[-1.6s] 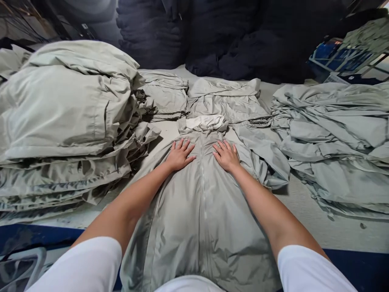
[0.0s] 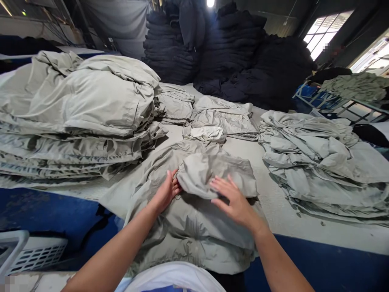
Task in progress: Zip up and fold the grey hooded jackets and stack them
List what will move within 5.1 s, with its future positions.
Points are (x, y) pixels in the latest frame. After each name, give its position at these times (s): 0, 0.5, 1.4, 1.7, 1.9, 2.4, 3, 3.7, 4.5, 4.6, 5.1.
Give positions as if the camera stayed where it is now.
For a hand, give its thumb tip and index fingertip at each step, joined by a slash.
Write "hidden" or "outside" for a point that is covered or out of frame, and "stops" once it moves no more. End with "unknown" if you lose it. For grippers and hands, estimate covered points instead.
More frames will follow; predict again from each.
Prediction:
left hand: (169, 171)/(179, 169) (177, 170)/(173, 156) (162, 172)/(166, 161) (140, 172)/(145, 168) (140, 174)/(143, 175) (162, 179)/(167, 173) (137, 200)/(129, 205) (155, 173)/(161, 169) (159, 191)/(171, 184) (160, 194)/(173, 188) (155, 187)/(168, 173)
right hand: (217, 195)/(210, 182) (220, 181)/(220, 175) (207, 176)/(208, 168) (207, 176)/(208, 168) (206, 177)/(207, 168) (161, 179)/(164, 176) (168, 174)/(172, 176) (154, 211)/(161, 185) (222, 196)/(222, 186) (227, 189)/(224, 183) (248, 180)/(248, 174)

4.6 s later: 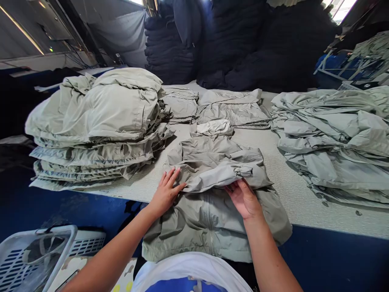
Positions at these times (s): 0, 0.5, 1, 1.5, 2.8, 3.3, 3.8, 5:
grey hooded jacket: (211, 193) (210, 192) (212, 192) (214, 190) (230, 147) outside outside (345, 131)
left hand: (174, 190)/(185, 183) (168, 184)/(179, 169) (192, 173)/(192, 161) (187, 166)/(181, 155) (207, 108)/(201, 109) outside (349, 78)/(323, 78) (278, 120)/(278, 114)
right hand: (237, 180)/(234, 175) (259, 169)/(259, 164) (243, 167)/(245, 160) (247, 168)/(256, 158) (294, 126)/(298, 116) unknown

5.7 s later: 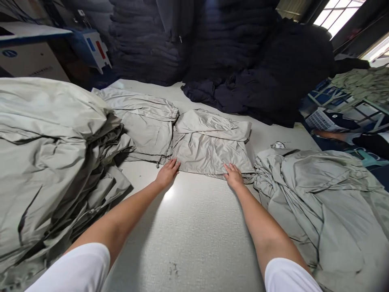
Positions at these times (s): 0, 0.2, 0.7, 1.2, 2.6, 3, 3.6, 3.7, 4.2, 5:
grey hooded jacket: (211, 144) (210, 144) (210, 142) (191, 239) outside outside outside outside (160, 281) (156, 284)
left hand: (177, 171)/(180, 163) (177, 169)/(180, 163) (174, 159)/(177, 158) outside outside unknown
right hand: (225, 174)/(224, 165) (229, 172)/(225, 165) (235, 164)/(231, 160) (209, 287)/(213, 281) outside outside (191, 291)/(194, 262) (189, 285)/(189, 265) (168, 222)/(170, 215) (170, 223)/(168, 220)

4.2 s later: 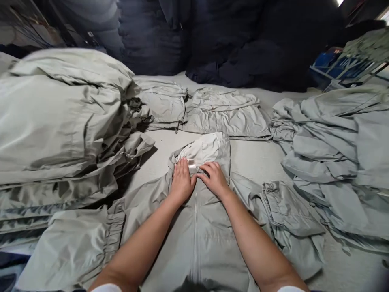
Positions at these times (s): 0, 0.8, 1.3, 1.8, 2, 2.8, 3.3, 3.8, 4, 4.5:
left hand: (194, 174)/(187, 159) (192, 172)/(196, 168) (193, 172)/(194, 175) (191, 170)/(193, 174) (191, 169)/(192, 175) (186, 169)/(186, 172) (185, 173)/(184, 175) (181, 173)/(189, 173) (182, 174)/(190, 174) (189, 179)/(189, 174)
right hand: (197, 174)/(198, 169) (200, 170)/(197, 171) (197, 173)/(197, 173) (198, 171)/(196, 173) (198, 171)/(196, 174) (192, 179)/(189, 172) (201, 174)/(204, 176) (202, 172)/(196, 168) (203, 176)/(190, 173) (198, 181)/(196, 174)

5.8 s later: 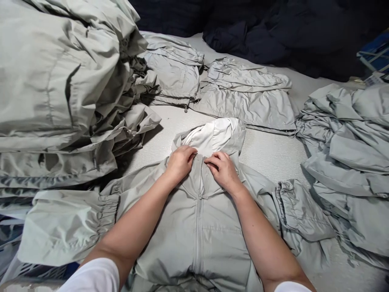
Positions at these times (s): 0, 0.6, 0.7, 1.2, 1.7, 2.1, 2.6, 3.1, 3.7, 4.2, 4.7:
grey hooded jacket: (199, 211) (199, 214) (198, 214) (199, 215) (199, 214) (199, 212) (206, 199) (208, 212) (208, 232) outside (202, 250)
left hand: (192, 153)/(198, 153) (195, 167)/(202, 161) (196, 169)/(202, 161) (200, 197)/(207, 155) (201, 198)/(207, 153) (206, 197)/(209, 163) (220, 144)/(218, 137) (199, 177)/(199, 158) outside/(225, 266) (126, 221)/(184, 185) (164, 201)/(151, 164)
right hand: (208, 163)/(202, 162) (198, 199)/(207, 191) (199, 204)/(206, 195) (202, 187)/(204, 189) (209, 156)/(210, 158) (213, 150)/(213, 150) (221, 131)/(221, 130) (231, 179)/(230, 163) (284, 181)/(290, 170) outside/(224, 210) (240, 197)/(239, 180)

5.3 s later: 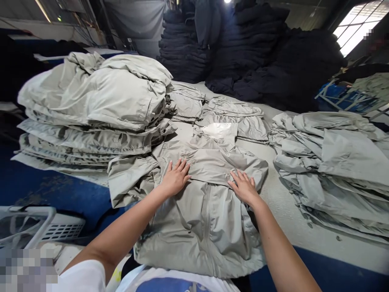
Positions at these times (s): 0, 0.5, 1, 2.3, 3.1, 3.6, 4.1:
grey hooded jacket: (204, 199) (203, 199) (213, 202) (201, 195) (162, 117) outside (121, 90)
left hand: (188, 174)/(189, 164) (147, 164)/(147, 165) (215, 234)/(227, 225) (180, 172)/(177, 165) (63, 40)/(65, 44) unknown
right hand: (229, 181)/(230, 173) (226, 188)/(226, 178) (218, 186)/(208, 170) (231, 181)/(235, 175) (242, 116)/(244, 121) outside (147, 35)/(156, 28)

